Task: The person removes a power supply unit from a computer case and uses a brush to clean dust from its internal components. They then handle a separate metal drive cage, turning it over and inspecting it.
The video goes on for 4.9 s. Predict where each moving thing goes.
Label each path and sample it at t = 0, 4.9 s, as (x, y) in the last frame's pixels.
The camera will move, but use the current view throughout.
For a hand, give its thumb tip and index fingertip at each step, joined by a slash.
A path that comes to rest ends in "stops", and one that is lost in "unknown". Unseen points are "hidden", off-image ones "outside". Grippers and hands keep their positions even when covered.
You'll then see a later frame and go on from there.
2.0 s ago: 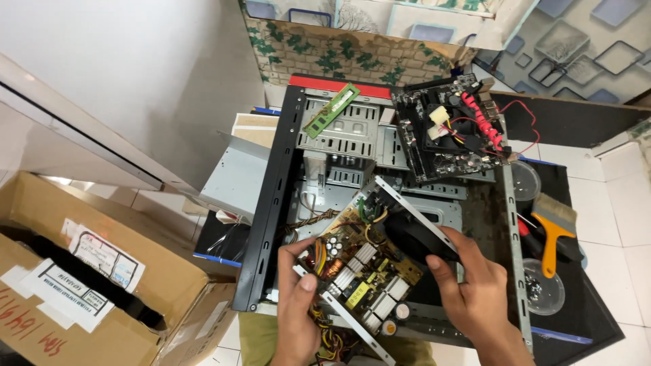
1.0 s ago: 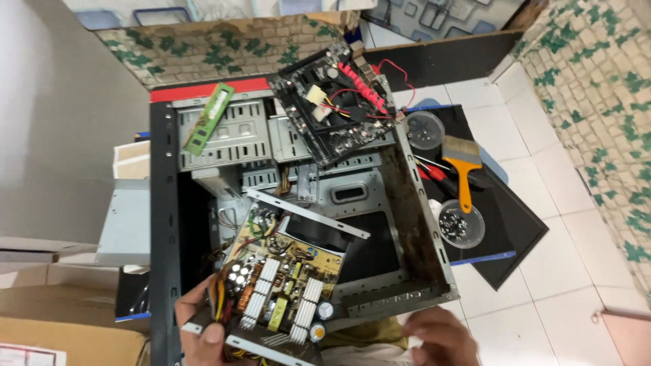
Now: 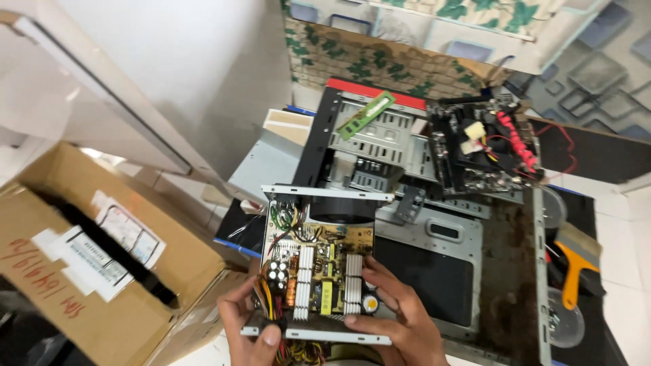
open power supply unit with wires: (317, 264) (294, 249)
left hand: (275, 328)/(258, 286) (238, 288)/(236, 257)

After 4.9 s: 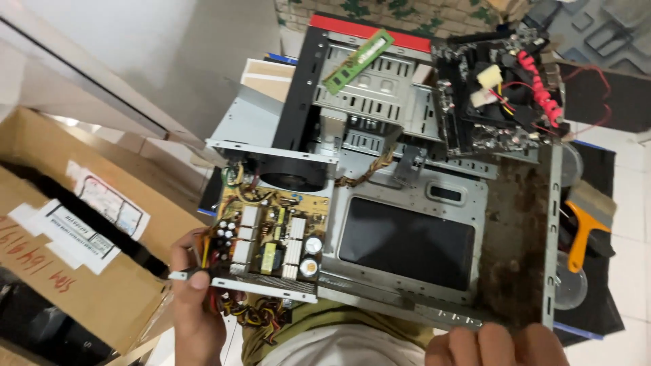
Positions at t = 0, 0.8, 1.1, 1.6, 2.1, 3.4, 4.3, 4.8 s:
open power supply unit with wires: (271, 226) (270, 228) (272, 226) (273, 238) (262, 242) (210, 318) (246, 273) (250, 265)
left hand: (204, 275)/(207, 236) (202, 278)/(211, 220) (203, 278)/(213, 222) (206, 300)/(213, 240) (193, 300)/(211, 246) (128, 266)/(221, 242) (154, 254)/(226, 215) (170, 257)/(226, 211)

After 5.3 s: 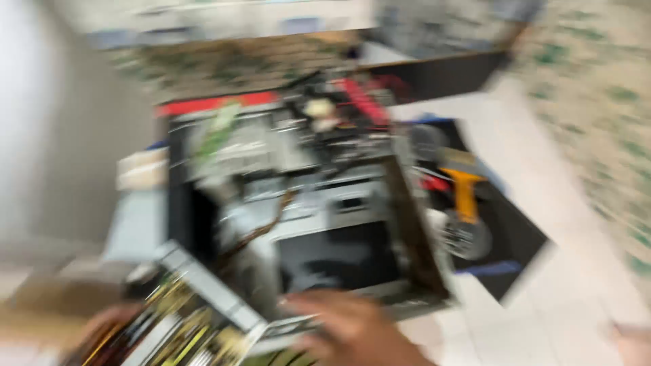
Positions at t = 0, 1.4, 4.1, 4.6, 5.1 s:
open power supply unit with wires: hidden (201, 353) hidden (180, 347) outside
right hand: (299, 343)/(288, 303) (273, 333)/(263, 289) (596, 282)/(616, 275) (523, 295)/(531, 289) (381, 302)/(368, 286)

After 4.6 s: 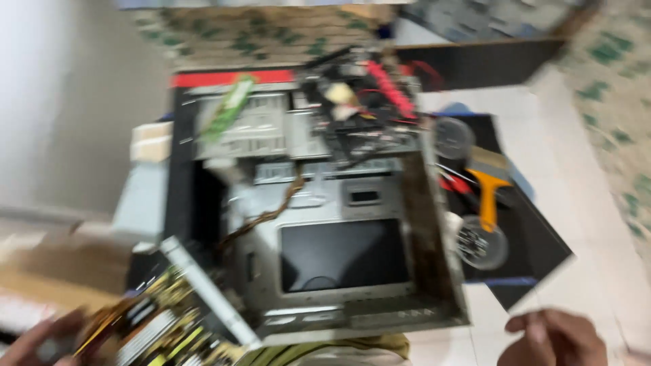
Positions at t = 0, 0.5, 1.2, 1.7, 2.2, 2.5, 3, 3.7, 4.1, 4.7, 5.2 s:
open power supply unit with wires: (173, 323) (177, 355) stops
gray metal cover with orange stickers: (140, 200) (140, 200) (143, 207) (53, 167) outside outside outside (192, 266) (199, 284) (303, 324) outside
left hand: (81, 347)/(74, 304) outside (111, 251)/(110, 241) (20, 248)/(12, 239) outside outside outside outside outside unknown
right hand: (531, 318)/(541, 312) (377, 300)/(367, 282) (356, 293)/(352, 275) unknown

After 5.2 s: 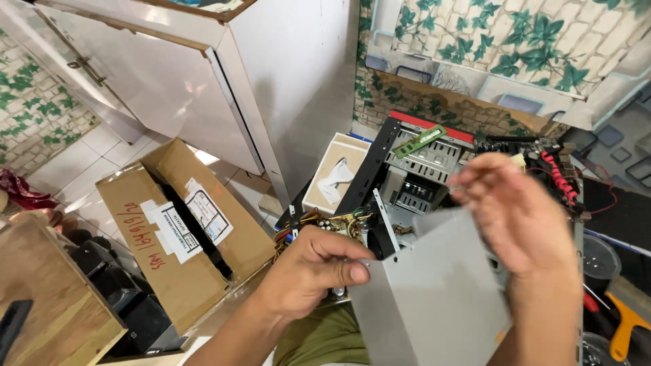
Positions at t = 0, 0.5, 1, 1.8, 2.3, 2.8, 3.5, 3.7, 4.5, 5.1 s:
gray metal cover with orange stickers: (437, 300) (370, 191) (352, 223) (379, 225) (337, 218) (384, 208) (362, 221) (370, 222) (373, 193) (348, 204)
left hand: (367, 270)/(378, 262) (298, 254)/(286, 233) (316, 294)/(313, 281) (309, 294)/(314, 291) (306, 294)/(312, 285) (292, 279)/(295, 279) (328, 165)/(335, 158) (339, 151)/(352, 151) (283, 129)/(329, 135) (267, 169)/(304, 161)
right hand: (502, 169)/(480, 175) (444, 301)/(452, 260) (418, 274)/(418, 265) (443, 277)/(444, 261) unknown

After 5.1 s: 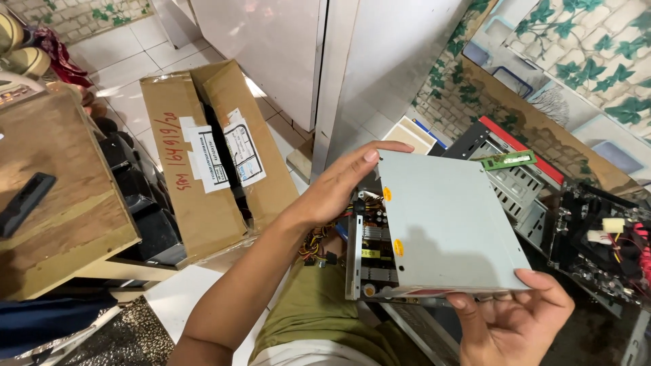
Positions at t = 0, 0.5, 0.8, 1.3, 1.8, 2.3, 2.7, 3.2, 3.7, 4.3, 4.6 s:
gray metal cover with orange stickers: (448, 222) (451, 222) (443, 223) (434, 231) (433, 232) (432, 232) (435, 234) (435, 235) (437, 234) (430, 240) (433, 238)
left hand: (375, 150)/(411, 152) (387, 167)/(412, 150) (381, 166)/(406, 152) (371, 179)/(401, 163) (367, 181)/(398, 166) (362, 187)/(392, 167) (361, 188)/(384, 166) (358, 215)/(358, 162) (378, 321)/(373, 204) (373, 323)/(363, 199) (370, 321)/(370, 202)
right hand: (461, 287)/(528, 278) (463, 288)/(523, 273) (450, 290)/(511, 273) (444, 298)/(496, 272) (445, 300)/(487, 274) (450, 296)/(486, 269) (450, 300)/(488, 269) (458, 294)/(495, 270) (462, 293)/(497, 268) (450, 305)/(489, 279) (460, 302)/(493, 276)

